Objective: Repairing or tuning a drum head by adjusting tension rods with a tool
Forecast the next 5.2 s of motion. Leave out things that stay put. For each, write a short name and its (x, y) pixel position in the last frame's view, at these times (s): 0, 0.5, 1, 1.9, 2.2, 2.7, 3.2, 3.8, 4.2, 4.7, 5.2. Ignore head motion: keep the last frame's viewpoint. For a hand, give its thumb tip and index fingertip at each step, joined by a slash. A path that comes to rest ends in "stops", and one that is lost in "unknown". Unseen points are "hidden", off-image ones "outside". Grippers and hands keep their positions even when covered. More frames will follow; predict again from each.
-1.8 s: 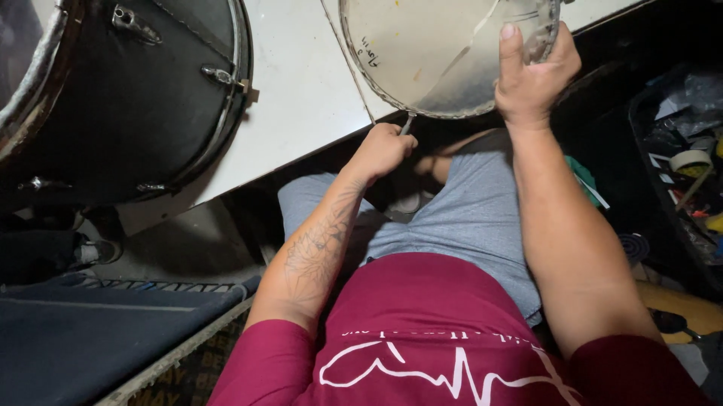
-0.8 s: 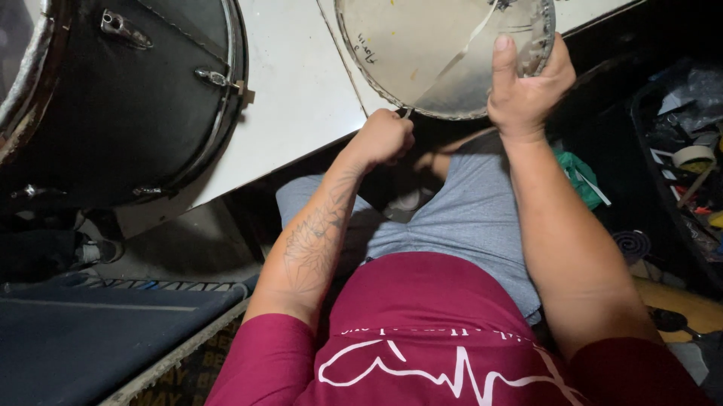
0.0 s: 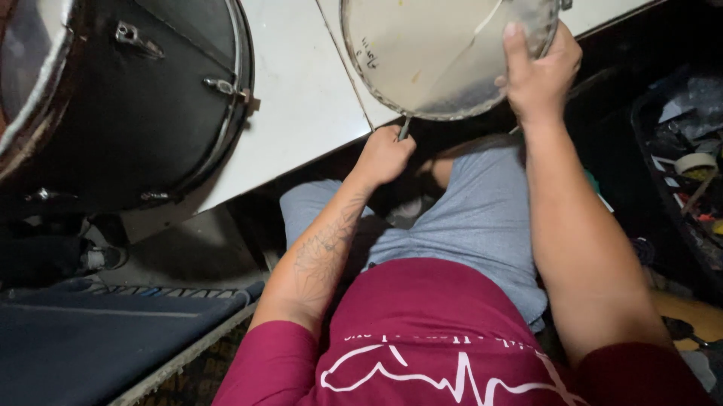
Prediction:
round translucent drum head: (448, 39) (447, 42) (443, 41) (433, 43) (438, 44) (447, 46) (444, 49) (441, 51) (437, 53) (434, 54) (437, 50)
left hand: (407, 143)/(400, 152) (404, 149)/(398, 159) (406, 152)/(399, 157) (411, 150)/(398, 154) (406, 153)/(412, 155) (400, 152)/(395, 161) (397, 152)/(394, 163) (399, 165)/(400, 166) (407, 156)/(397, 163) stops
right hand: (515, 19)/(525, 33) outside/(533, 16) (500, 3)/(523, 20) outside/(516, 7) unknown

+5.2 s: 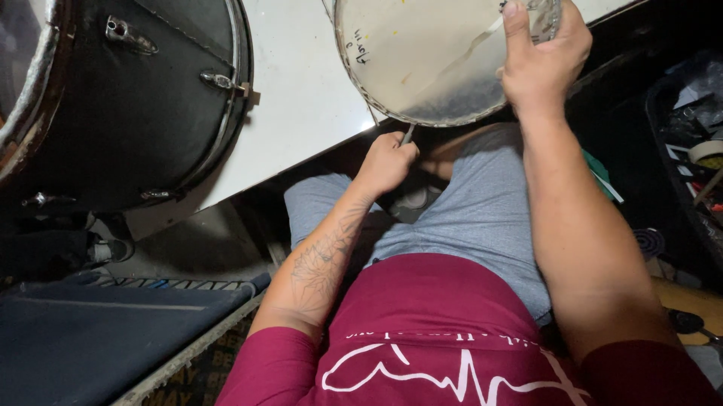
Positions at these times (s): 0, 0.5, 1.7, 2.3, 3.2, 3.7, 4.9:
round translucent drum head: (444, 43) (427, 49) (440, 51) (434, 45) (439, 32) (423, 35) (401, 24)
small dark metal pliers: (407, 138) (409, 132) (405, 134) (403, 137) (407, 133) (404, 137) (314, 104)
left hand: (412, 152)/(401, 158) (410, 154)/(411, 160) (410, 153)/(399, 157) (409, 151)/(398, 159) (412, 148)/(408, 155) (409, 147)/(409, 159) (324, 109)/(334, 114)
right hand: (513, 2)/(527, 20) (488, 33)/(518, 58) (508, 27)/(530, 59) (505, 11)/(527, 36) outside/(538, 18) (483, 8)/(515, 31) (460, 10)/(491, 28)

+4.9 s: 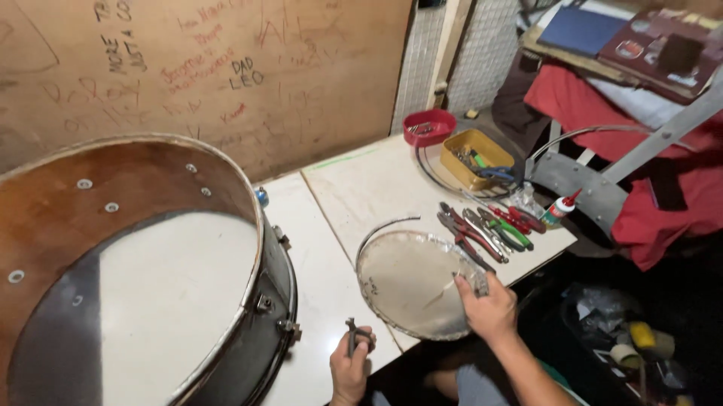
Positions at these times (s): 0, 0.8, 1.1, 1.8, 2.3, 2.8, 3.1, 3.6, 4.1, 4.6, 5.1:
round translucent drum head: (420, 284) (448, 266) (452, 243) (468, 269) (461, 278) (458, 278) (458, 280) (461, 279) (463, 280) (463, 281) (457, 276)
small dark metal pliers: (352, 337) (357, 329) (402, 320) (423, 339) (429, 343) (431, 341) (437, 339) (433, 342) (428, 340) stops
left hand: (363, 341)/(369, 345) (377, 329)/(375, 334) (413, 325)/(409, 340) (429, 351)/(427, 362) (435, 355)/(431, 367) (433, 360)/(429, 365) (440, 357)/(435, 359) (438, 357)/(434, 361) (429, 358)/(424, 361) stops
right hand: (459, 280)/(477, 288) (492, 275)/(505, 254) (492, 254)/(499, 240) (508, 278)/(509, 262) (494, 272)/(507, 268) (491, 273)/(504, 274) (492, 277)/(503, 274) (497, 278)/(512, 287) (497, 274)/(510, 277) (497, 272)/(510, 275) (492, 264)/(506, 270)

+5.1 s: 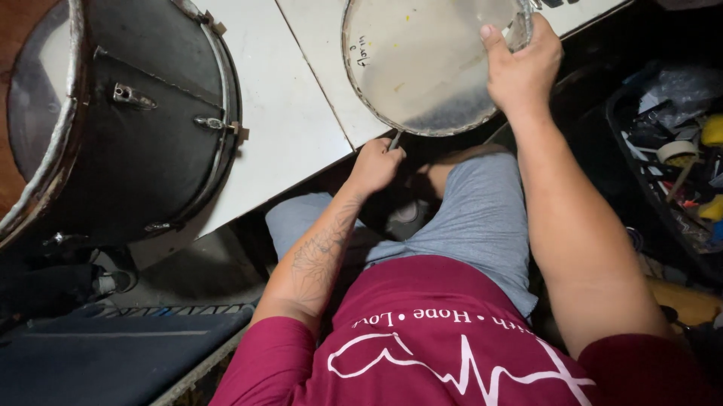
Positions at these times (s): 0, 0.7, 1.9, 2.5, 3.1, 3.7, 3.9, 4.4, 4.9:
round translucent drum head: (435, 53) (425, 55) (422, 53) (411, 61) (424, 56) (413, 59) (406, 65) (406, 70) (409, 75)
left hand: (400, 154)/(389, 162) (400, 165)/(394, 171) (402, 163)/(392, 168) (399, 157)/(403, 166) (402, 161)/(395, 169) (406, 161)/(397, 164) (401, 164)/(400, 167) stops
right hand: (488, 28)/(510, 36) (474, 33)/(491, 30) (471, 27)/(490, 33) (459, 47)/(482, 56) (474, 33)/(493, 39) (465, 40)/(486, 42) (458, 52)/(485, 74) (457, 61)/(490, 88) (459, 70)/(489, 95)

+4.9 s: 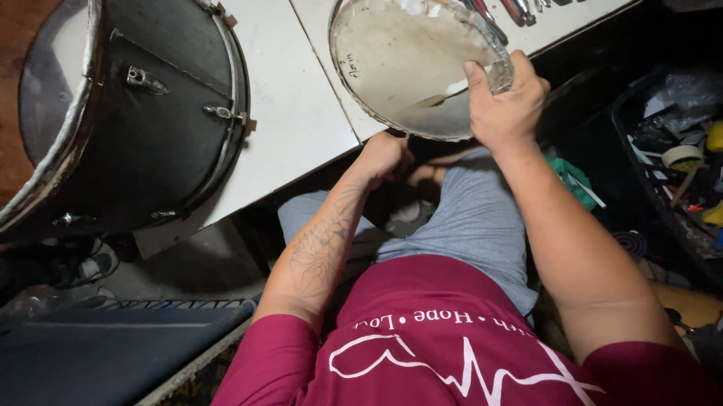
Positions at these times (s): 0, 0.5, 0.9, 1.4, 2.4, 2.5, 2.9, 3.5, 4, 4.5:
round translucent drum head: (419, 67) (424, 64) (429, 57) (434, 52) (419, 55) (417, 56) (417, 59) (421, 53) (425, 51) (422, 62)
small dark metal pliers: (406, 139) (407, 139) (405, 142) (404, 147) (399, 133) (399, 133) (399, 134) (398, 139) (398, 140) (379, 147)
left hand: (405, 155)/(410, 162) (408, 153)/(405, 162) (409, 157)/(401, 164) (410, 161)/(398, 170) (401, 155)/(395, 155) (399, 156)/(395, 151) (400, 154)/(395, 157) (400, 152)/(392, 160) (402, 152)/(394, 162) (381, 160)/(377, 172)
right hand: (468, 63)/(498, 88) (475, 60)/(503, 84) (483, 40)/(499, 38) (486, 37)/(503, 42) (472, 47)/(489, 62) (471, 49)/(485, 57) (473, 55)/(485, 64) (477, 39)/(492, 48) (481, 31)/(495, 29) (474, 55)/(482, 52)

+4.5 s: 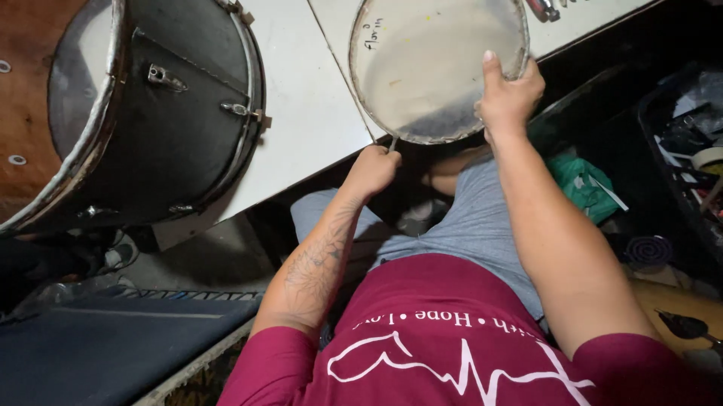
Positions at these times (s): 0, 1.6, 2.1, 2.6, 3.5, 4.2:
small dark metal pliers: (392, 145) (400, 144) (401, 136) stops
left hand: (395, 159)/(390, 171) (404, 162)/(410, 161) (404, 156)/(403, 158) (405, 155)/(401, 155) (400, 157)/(394, 157) (400, 156)/(392, 161)
right hand: (492, 52)/(501, 50) outside/(506, 19) unknown

